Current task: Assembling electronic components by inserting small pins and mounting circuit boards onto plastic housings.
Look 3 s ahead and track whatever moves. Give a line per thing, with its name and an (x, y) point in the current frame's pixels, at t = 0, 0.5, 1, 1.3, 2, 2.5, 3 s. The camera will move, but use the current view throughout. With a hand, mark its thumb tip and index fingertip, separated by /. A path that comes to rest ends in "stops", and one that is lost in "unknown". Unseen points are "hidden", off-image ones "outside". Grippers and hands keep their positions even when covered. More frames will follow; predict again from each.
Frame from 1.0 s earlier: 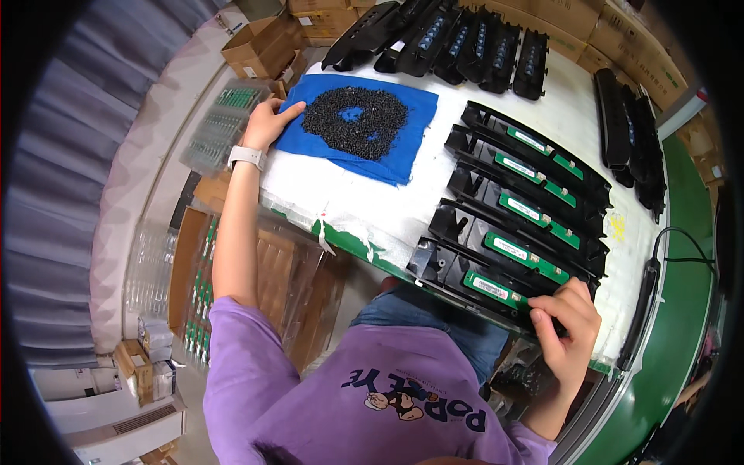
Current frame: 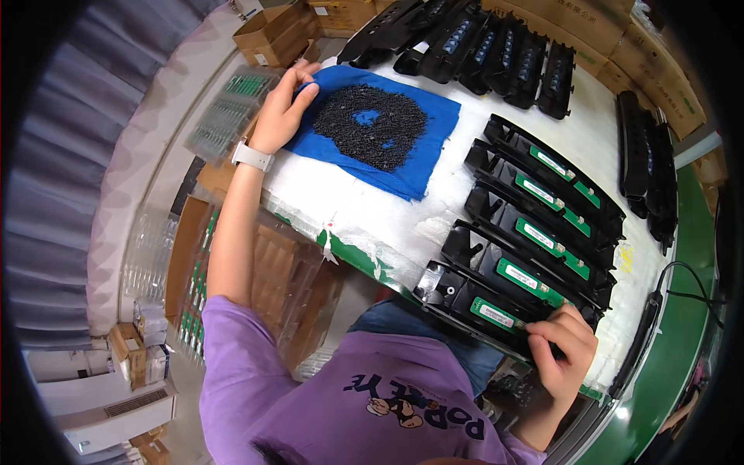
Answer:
blue cloth with pile of small black pins: (370, 127) (366, 131) (358, 126) (363, 126) (376, 125) (369, 125) (346, 117)
left hand: (317, 86)/(311, 81) (307, 83)/(313, 86) (319, 85)/(320, 77) (309, 116)/(307, 111) (334, 72)/(344, 83) (309, 91)/(310, 89) (303, 108)/(296, 97)
right hand: (532, 337)/(538, 325) (523, 306)/(521, 295) (398, 183)/(408, 170) (404, 196)/(410, 183) (421, 195)/(420, 190) (425, 194)/(425, 188) (403, 120)/(402, 113)

